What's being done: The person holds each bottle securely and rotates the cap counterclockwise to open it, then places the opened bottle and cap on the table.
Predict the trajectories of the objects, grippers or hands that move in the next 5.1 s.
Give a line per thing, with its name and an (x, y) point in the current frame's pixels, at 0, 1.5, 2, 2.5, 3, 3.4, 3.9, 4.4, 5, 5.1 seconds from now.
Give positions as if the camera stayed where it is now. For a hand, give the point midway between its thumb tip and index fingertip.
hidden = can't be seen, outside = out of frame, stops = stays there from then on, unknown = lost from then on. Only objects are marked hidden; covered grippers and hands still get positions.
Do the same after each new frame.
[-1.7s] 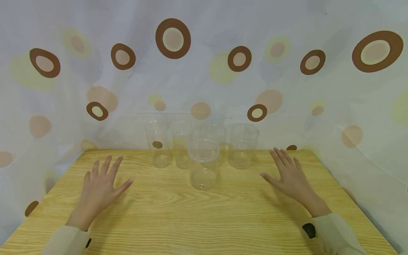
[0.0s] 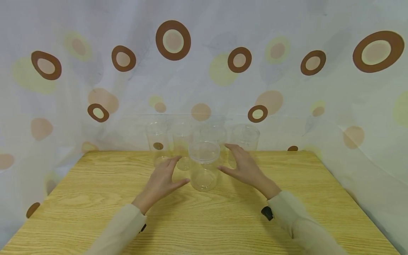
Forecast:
large clear plastic jar: (204, 169) (204, 169) (204, 169) (203, 171) (203, 172) (202, 174) stops
left hand: (191, 166) (203, 161) (204, 161) (202, 161) (203, 163) (203, 165) stops
right hand: (225, 155) (215, 151) (215, 150) (213, 149) (212, 150) stops

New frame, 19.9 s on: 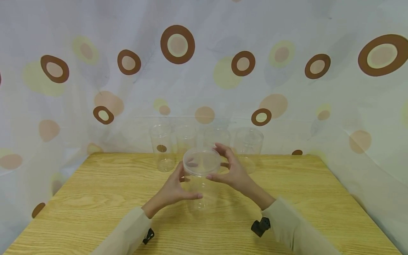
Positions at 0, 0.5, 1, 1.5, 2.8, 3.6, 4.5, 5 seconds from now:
large clear plastic jar: (201, 185) (201, 185) (201, 186) (202, 186) (198, 186) (167, 180) (132, 169) (120, 169)
translucent round screw lid: (202, 161) (202, 162) (202, 162) (202, 161) (218, 155) (250, 158) (287, 164) (295, 171)
left hand: (203, 173) (203, 173) (202, 173) (203, 173) (199, 174) (169, 168) (136, 162) (123, 162)
right hand: (215, 158) (214, 159) (215, 158) (213, 159) (227, 151) (258, 155) (289, 159) (297, 165)

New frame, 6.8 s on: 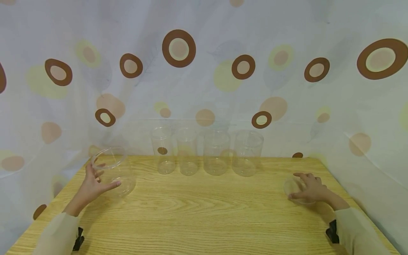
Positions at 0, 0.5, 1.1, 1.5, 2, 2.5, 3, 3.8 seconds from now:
left hand: (115, 166) (112, 158) (123, 147) (139, 145) (154, 145) (160, 143) (161, 145) (162, 146)
right hand: (292, 183) (292, 167) (280, 147) (264, 143) (238, 141) (213, 140) (195, 136) (177, 129)

